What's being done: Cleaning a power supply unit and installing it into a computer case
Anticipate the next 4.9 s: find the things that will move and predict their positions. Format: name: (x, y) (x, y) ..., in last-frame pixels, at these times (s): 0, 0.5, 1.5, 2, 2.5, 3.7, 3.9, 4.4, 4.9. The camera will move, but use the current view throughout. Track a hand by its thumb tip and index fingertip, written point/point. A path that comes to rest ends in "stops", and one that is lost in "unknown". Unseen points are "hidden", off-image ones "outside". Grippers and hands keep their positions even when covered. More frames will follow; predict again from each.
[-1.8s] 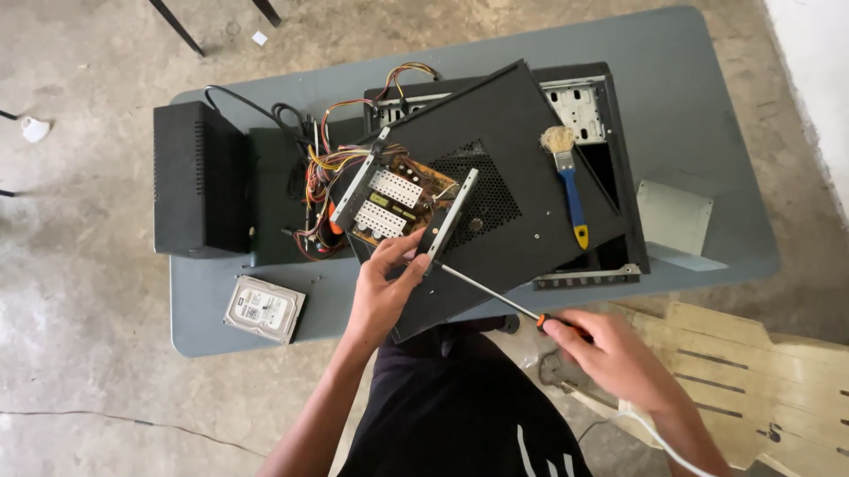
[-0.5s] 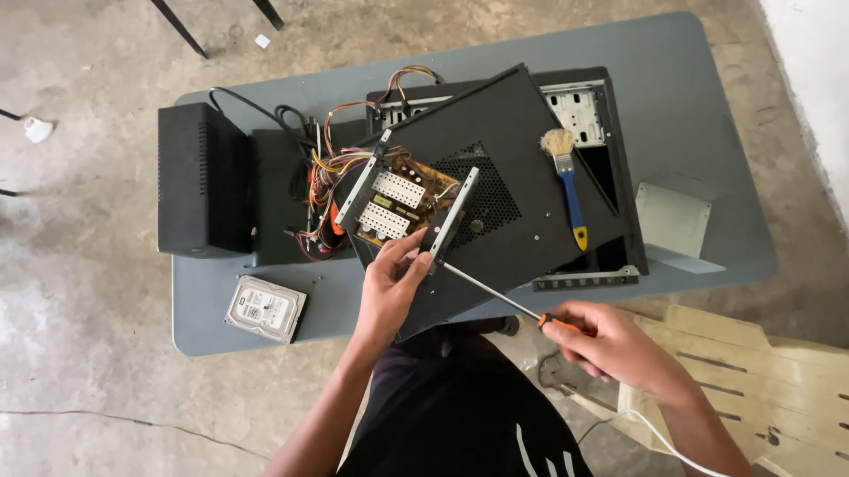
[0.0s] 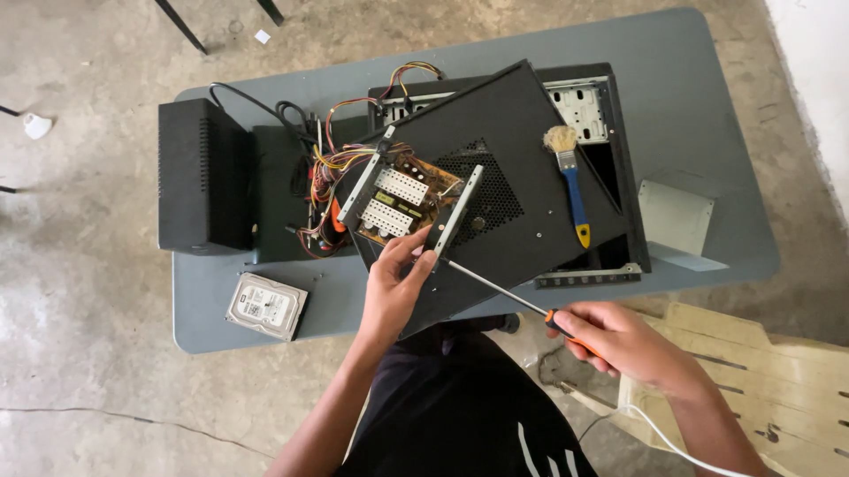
long screwdriver with orange and black handle: (536, 310) (537, 311) (538, 310) (538, 310) (535, 315) (569, 274) (572, 281) (564, 292) (565, 292)
open power supply unit with coloured wires: (409, 207) (410, 207) (408, 206) (410, 204) (410, 207) (410, 207) (410, 207) (410, 199) (383, 155)
left hand: (431, 254)/(432, 229) (432, 256)/(434, 232) (432, 255)/(432, 230) (434, 256)/(434, 233) (406, 297)/(403, 283) (411, 321)/(396, 318) (377, 283)/(348, 262) (355, 192)/(353, 203) (317, 135)/(309, 166)
right hand: (557, 318)/(558, 346) (555, 318)/(547, 351) (552, 327)/(547, 348) (554, 319)/(549, 343) (553, 330)/(543, 321) (561, 301)/(574, 303) (565, 306)/(572, 309) (559, 311)/(564, 329) (560, 311)/(562, 327)

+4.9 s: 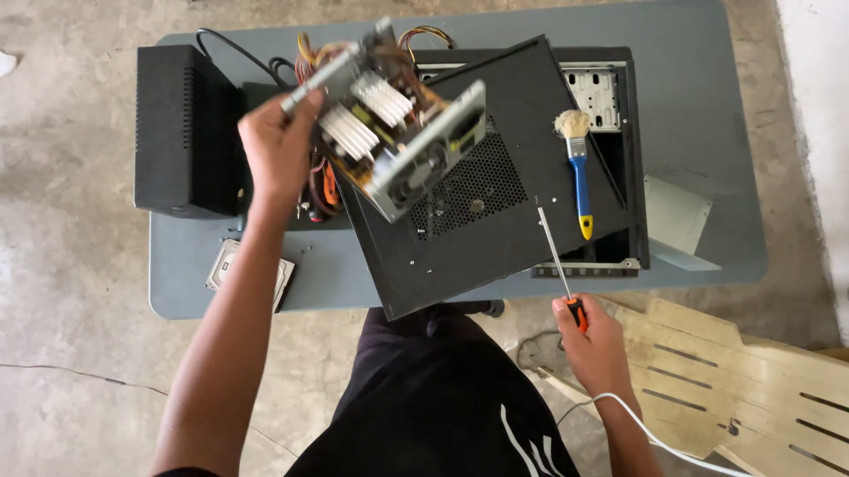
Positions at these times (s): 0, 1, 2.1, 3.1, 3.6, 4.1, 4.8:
long screwdriver with orange and black handle: (564, 284) (538, 304) (498, 324) (510, 321) (504, 333) (523, 308) (515, 299)
open power supply unit with coloured wires: (387, 125) (438, 150) stops
left hand: (316, 96)/(306, 130) (390, 119)/(384, 92) (434, 240)/(443, 237) (459, 236)/(472, 230) (462, 235)/(475, 230) (447, 229)/(435, 240) (456, 183)/(441, 188)
right hand: (558, 302)/(557, 318) (523, 308)/(548, 336) (508, 340)/(485, 346) (515, 331)/(491, 347) (507, 337)/(490, 364) (528, 326)/(504, 339) (522, 319)/(517, 282)

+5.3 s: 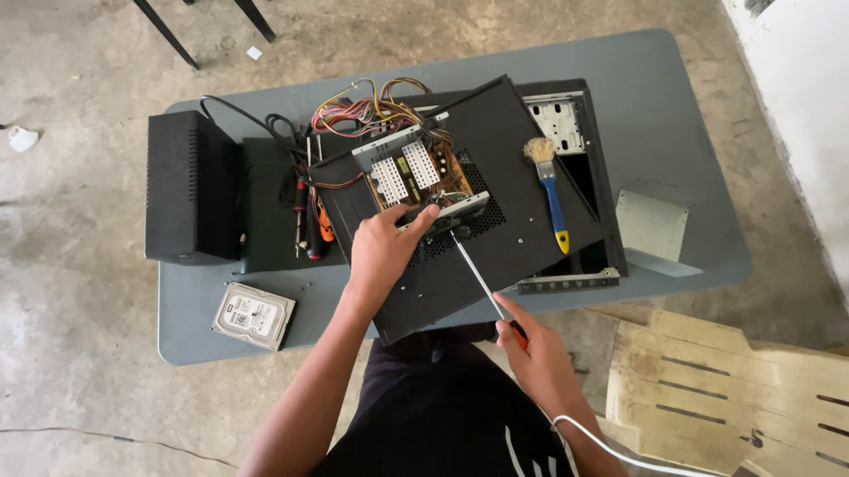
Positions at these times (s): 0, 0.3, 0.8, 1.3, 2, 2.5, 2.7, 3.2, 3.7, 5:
long screwdriver with orange and black handle: (497, 310) (498, 308) (495, 309) (493, 311) (493, 308) (493, 309) (495, 309) (491, 310) (461, 326) (461, 329)
left hand: (434, 210)/(415, 218) (434, 211)/(411, 214) (433, 213)/(412, 218) (431, 209)/(414, 215) (432, 210)/(413, 217) (432, 209)/(412, 232) (432, 209)/(410, 235) (429, 209)/(415, 218) (397, 212)/(414, 212) (401, 214)/(391, 246)
right hand: (502, 325)/(498, 293) (500, 324)/(493, 289) (493, 321)/(487, 290) (490, 326)/(498, 319) (503, 323)/(502, 324) (495, 330)/(499, 332) (506, 323)/(496, 338) (499, 325)/(490, 337) (473, 347)/(465, 349) (486, 343)/(457, 365)

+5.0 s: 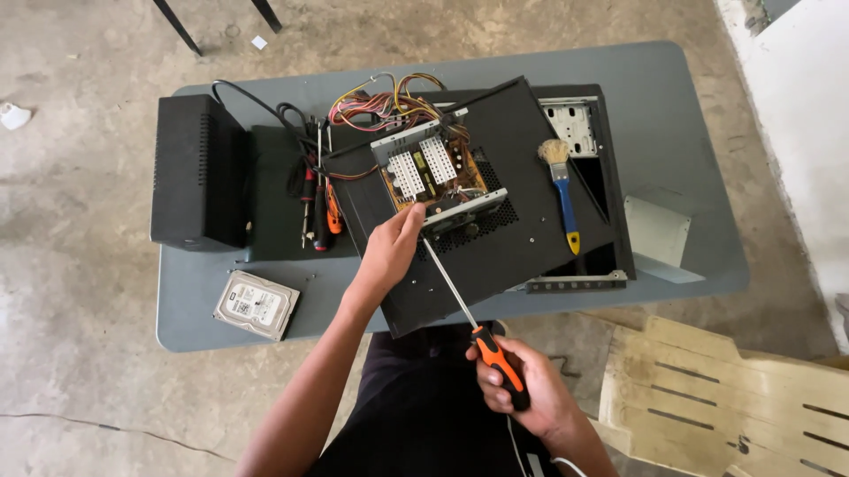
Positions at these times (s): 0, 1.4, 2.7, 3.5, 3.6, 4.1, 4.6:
long screwdriver with orange and black handle: (474, 323) (461, 325) (457, 326) (509, 316) (512, 307) stops
left hand: (421, 206)/(408, 237) (415, 215)/(430, 204) (419, 212)/(421, 201) (432, 204)/(432, 209) (459, 199)/(451, 199) (474, 198)/(462, 202) (475, 197)/(462, 204)
right hand: (498, 338)/(468, 358) (470, 345)/(461, 352) (474, 335)/(450, 353) (513, 340)/(516, 313) (517, 332)/(517, 307) (512, 324)/(508, 300) (511, 323)/(507, 298)

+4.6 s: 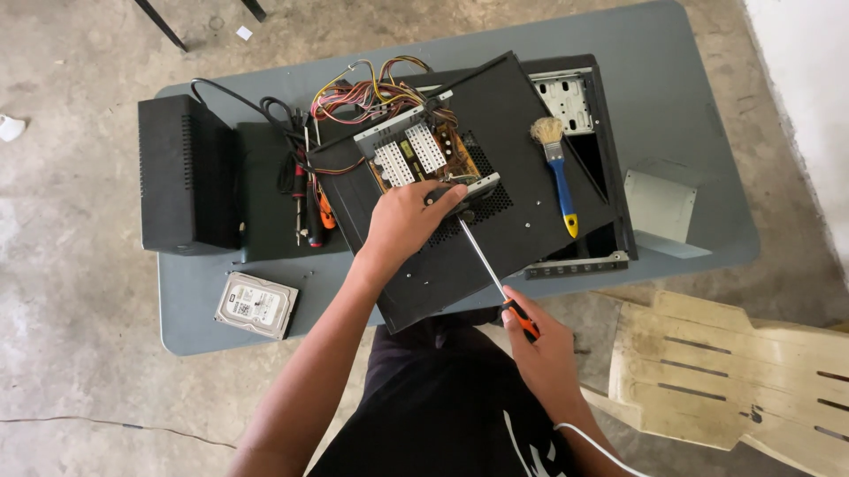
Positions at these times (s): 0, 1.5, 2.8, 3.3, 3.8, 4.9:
long screwdriver with orange and black handle: (504, 294) (505, 294) (552, 308) (526, 302) (479, 332) (349, 290)
left hand: (462, 187)/(451, 194) (459, 189)/(447, 192) (427, 229)/(416, 204) (452, 253)/(446, 219) (401, 262)/(421, 268) (349, 271)/(344, 256)
right hand: (508, 314)/(504, 288) (515, 305)/(505, 283) (560, 321)/(548, 324) (538, 322)/(525, 309) (496, 346)/(486, 331) (516, 323)/(508, 302)

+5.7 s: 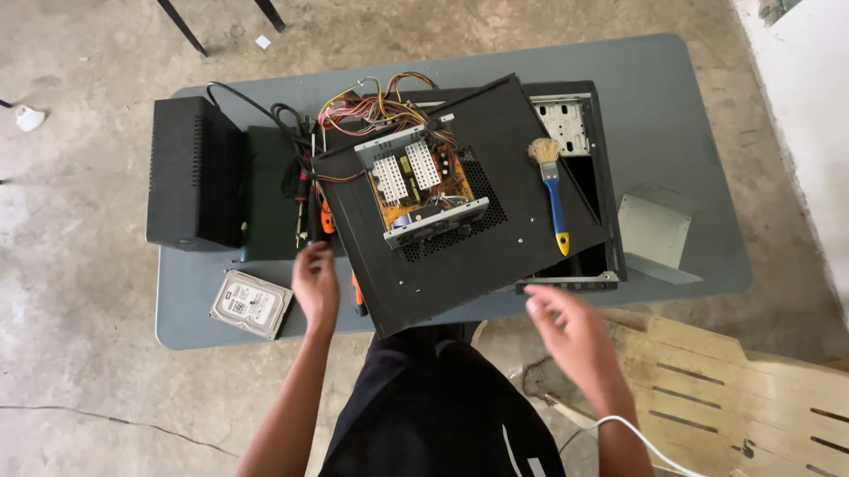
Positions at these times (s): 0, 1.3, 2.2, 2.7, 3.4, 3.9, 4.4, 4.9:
open power supply unit with coloured wires: (419, 182) (419, 179) (431, 231) stops
grey metal power supply cover: (654, 236) (653, 227) (619, 146) (406, 204) (422, 155) (419, 156) (427, 158) (425, 165)
left hand: (326, 253)/(325, 245) (368, 175)/(360, 149) (352, 226)/(387, 183) (366, 310)/(316, 174) (391, 234)/(384, 141) (395, 230)/(377, 143) (395, 232)/(387, 136) (396, 239)/(387, 149)
right hand: (531, 307)/(529, 289) (674, 239)/(661, 271) (661, 188)/(713, 156) (453, 319)/(480, 205) (474, 167)/(475, 136) (470, 167)/(472, 135) (482, 166)/(476, 141) (476, 170)/(473, 146)

